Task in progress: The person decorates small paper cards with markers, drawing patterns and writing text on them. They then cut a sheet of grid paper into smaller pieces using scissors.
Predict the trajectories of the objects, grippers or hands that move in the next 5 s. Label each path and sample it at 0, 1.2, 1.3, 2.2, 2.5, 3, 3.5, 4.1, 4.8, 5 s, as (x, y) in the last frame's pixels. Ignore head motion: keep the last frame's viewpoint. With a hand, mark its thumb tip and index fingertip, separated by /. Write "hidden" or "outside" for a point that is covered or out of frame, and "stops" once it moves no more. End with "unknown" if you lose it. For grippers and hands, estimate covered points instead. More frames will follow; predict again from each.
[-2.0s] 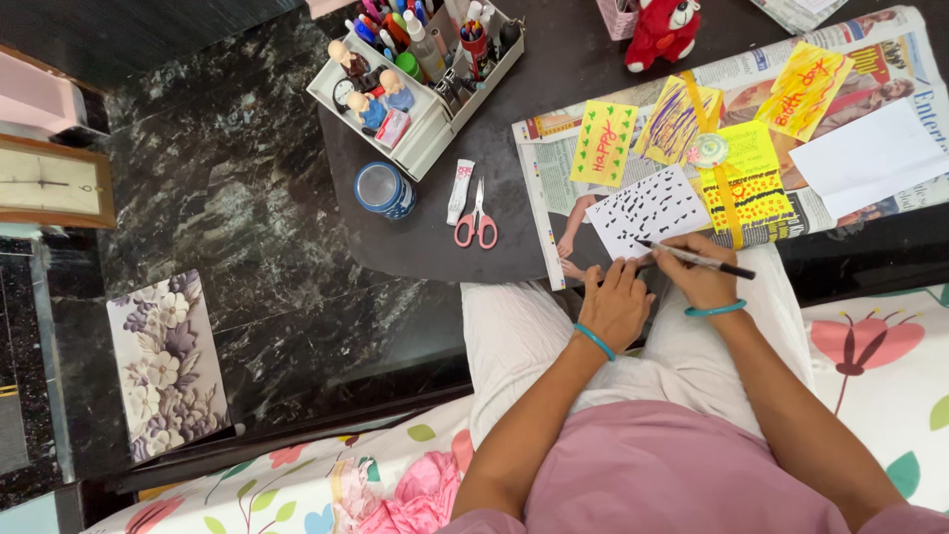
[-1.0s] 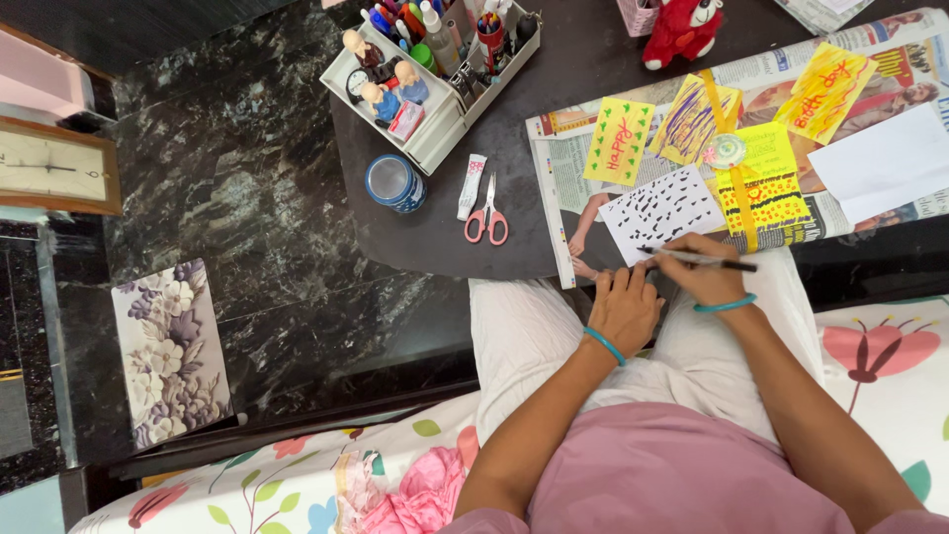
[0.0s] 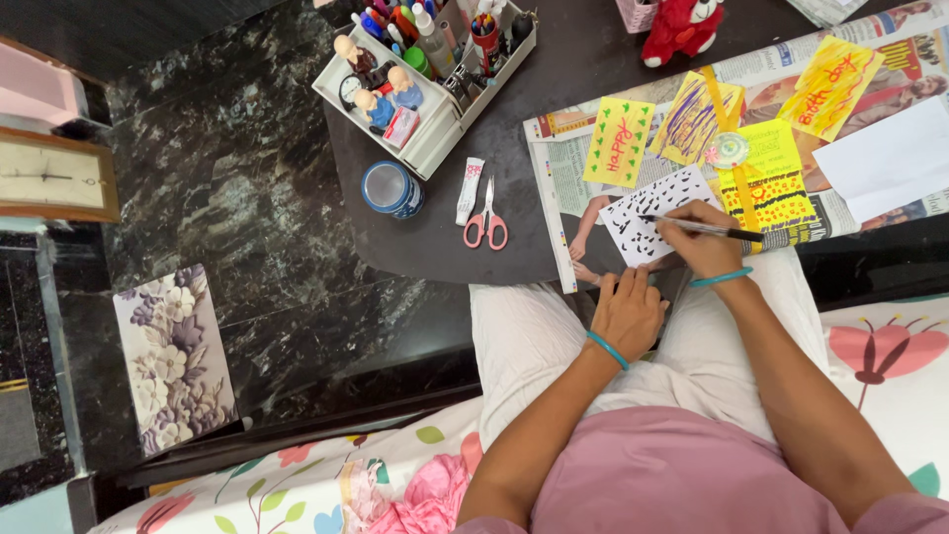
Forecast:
black marker: (703, 227) (699, 235) (715, 234) (718, 270) (730, 263) (754, 253) (733, 243) (746, 224) (732, 211) (725, 218)
right hand: (661, 225)/(667, 220) (661, 230)/(670, 229) (672, 222)/(681, 226) (678, 260)/(685, 256) (692, 250)/(699, 246) (716, 237)/(723, 241) (696, 232)/(704, 230) (706, 212)/(718, 211) (686, 212)/(695, 209) (681, 214)/(686, 213)

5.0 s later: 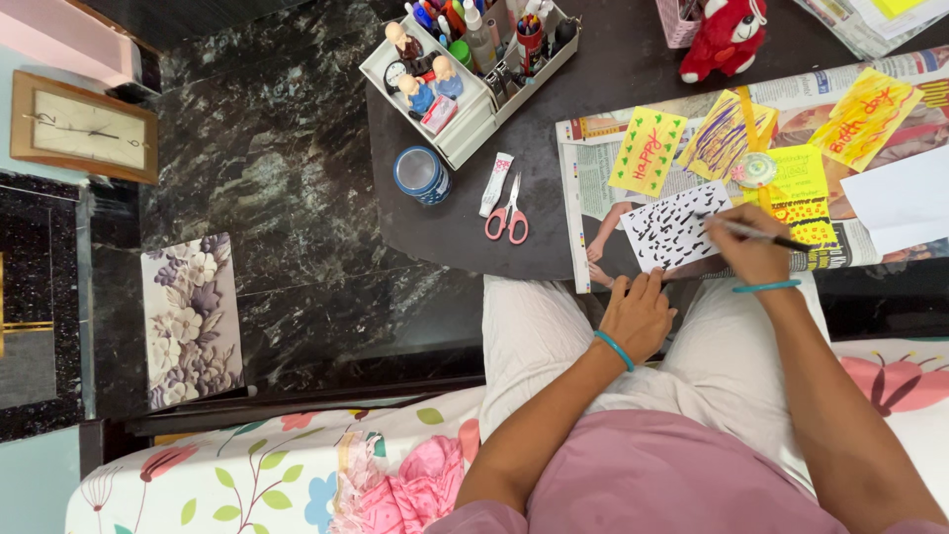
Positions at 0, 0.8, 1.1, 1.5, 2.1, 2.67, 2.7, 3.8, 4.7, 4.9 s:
black marker: (753, 233) (723, 267) (725, 273) (722, 253) (688, 219) (755, 239) (754, 245) (746, 344) (722, 333) (702, 261)
left hand: (673, 314)/(657, 299) (676, 316)/(660, 300) (676, 313)/(659, 297) (676, 316)/(661, 298) (676, 314)/(659, 295) (680, 314)/(664, 297) (680, 315)/(664, 298) (639, 244)/(667, 254) (656, 274)/(680, 280) (633, 227)/(647, 211)
right hand: (708, 225)/(714, 224) (679, 266)/(680, 260) (688, 275)/(695, 268) (679, 254)/(683, 247) (654, 226)/(661, 219) (702, 235)/(706, 233) (707, 237)/(710, 236) (708, 320)/(712, 297) (691, 309)/(688, 293) (718, 278)/(710, 248)

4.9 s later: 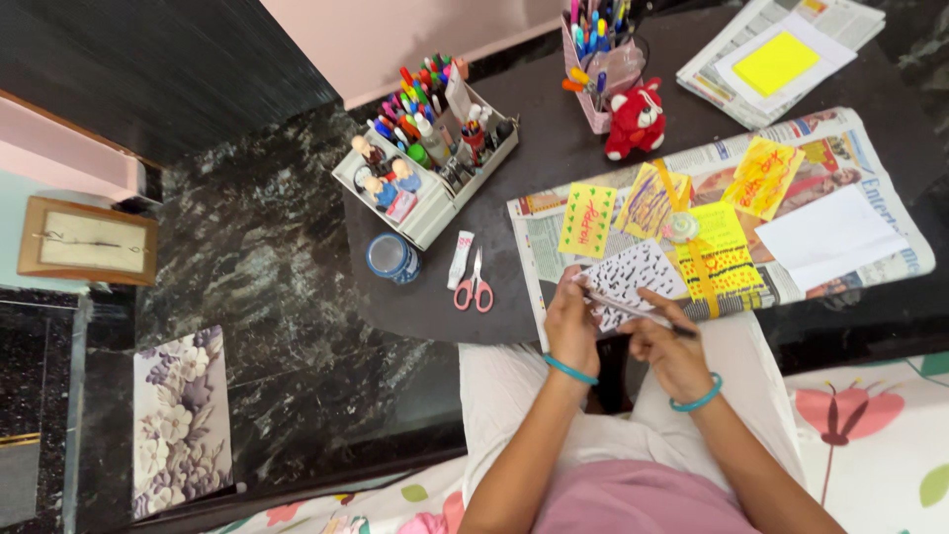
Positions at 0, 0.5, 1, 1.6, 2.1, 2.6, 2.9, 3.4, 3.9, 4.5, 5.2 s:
black marker: (635, 310) (550, 143) (569, 148) (569, 160) stops
yellow marker: (580, 76) (580, 76) (580, 55) (716, 37) (787, 315) (844, 368) outside (853, 234) (855, 229) (866, 221) (899, 214)
left hand: (569, 285)/(581, 270) (539, 149)/(532, 140) (541, 151)/(533, 156) (576, 160)/(584, 158) (742, 328)/(742, 303) (781, 382)/(795, 422) (761, 364)/(755, 362) (825, 310)/(813, 268) (818, 299)/(810, 262) (828, 278)/(805, 251) (800, 260)/(787, 242)
right hand: (650, 325)/(642, 298) (675, 226)/(676, 219) (586, 65)/(593, 29) (794, 58)/(799, 69) (778, 313)/(764, 315) (823, 363)/(818, 370) outside (821, 230)/(821, 224) (821, 223)/(825, 220) (832, 215)/(835, 213) (861, 204)/(863, 203)

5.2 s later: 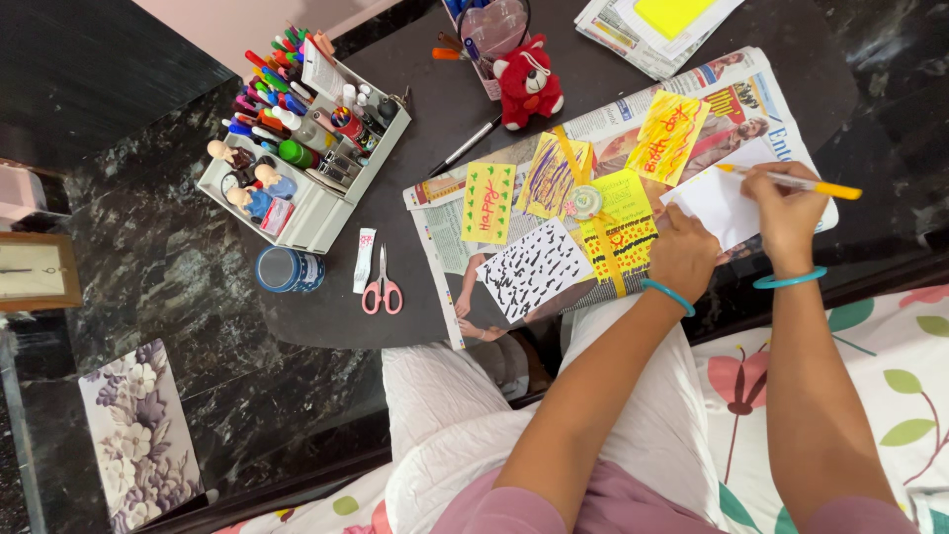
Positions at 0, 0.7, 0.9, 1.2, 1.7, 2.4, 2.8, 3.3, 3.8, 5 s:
yellow marker: (790, 179) (808, 174) (822, 174) (819, 170) (744, 220) (793, 183) (812, 180) (763, 224) (780, 215) (828, 187)
left hand: (698, 238)/(685, 220) (718, 251)/(690, 220) (706, 242)/(691, 216) (717, 252)/(690, 221) (701, 247)/(687, 216) (722, 252)/(689, 218) (723, 253)/(690, 218) (732, 262)/(696, 238) (729, 263)/(695, 239) (724, 264)/(694, 239)
right hand: (751, 174)/(754, 172) (782, 168)/(785, 163) (786, 164)/(790, 163) (794, 162)/(800, 156) (713, 220)/(716, 216) (759, 180)/(767, 176) (777, 172)/(786, 168) (727, 220)/(730, 215) (743, 208)/(747, 205) (796, 179)/(796, 179)

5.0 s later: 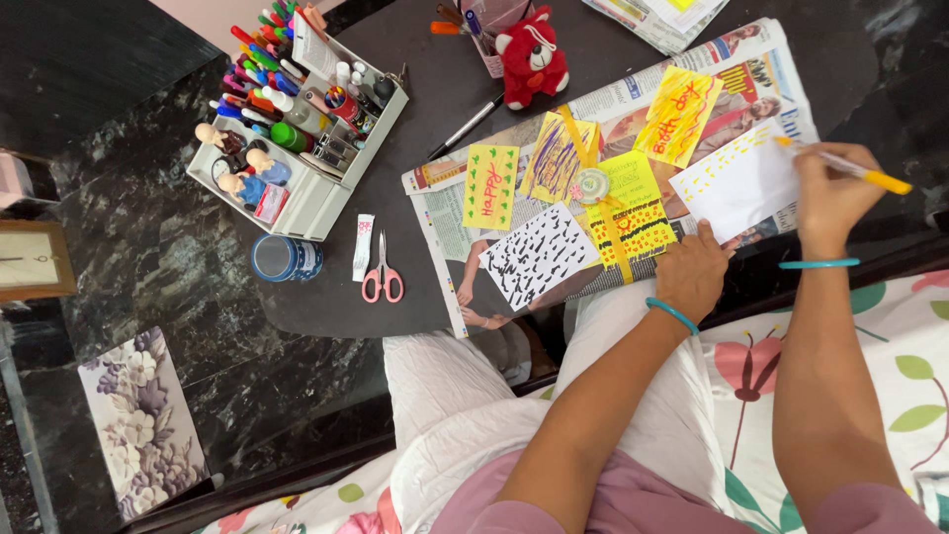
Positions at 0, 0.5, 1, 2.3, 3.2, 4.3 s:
yellow marker: (842, 165) (787, 208) (791, 201) (858, 175) (806, 208) (852, 178)
left hand: (731, 247)/(701, 220) (724, 247)/(701, 218) (728, 245)/(702, 218) (731, 245)/(700, 220) (724, 265)/(705, 232) (722, 263)/(708, 231)
right hand: (808, 157)/(808, 157) (751, 209)/(754, 202) (752, 199)/(757, 195) (816, 167)/(821, 159) (761, 202)/(764, 202) (821, 176)/(823, 173)

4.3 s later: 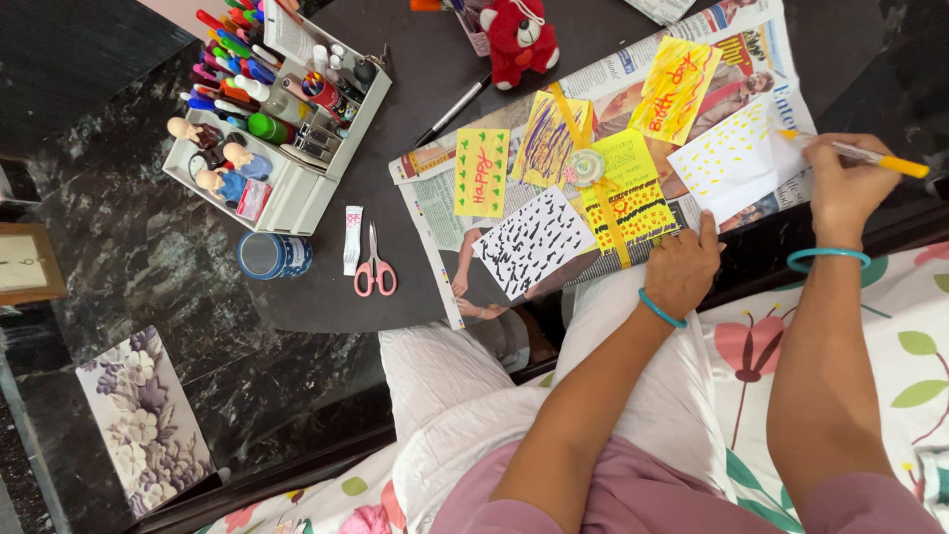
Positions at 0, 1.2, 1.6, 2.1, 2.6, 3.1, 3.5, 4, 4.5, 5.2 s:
yellow marker: (854, 153) (809, 201) (824, 194) (830, 178) (863, 170) (884, 173) (807, 234) (794, 223) (824, 216) (797, 227)
right hand: (821, 152)/(824, 148) (765, 195)/(766, 195) (777, 189)/(780, 188) (801, 174)/(804, 173) (825, 167)/(824, 162) (846, 166)/(848, 164) (772, 220)/(774, 223) (761, 214)/(767, 215) (776, 201)/(782, 202) (768, 218)/(772, 219)

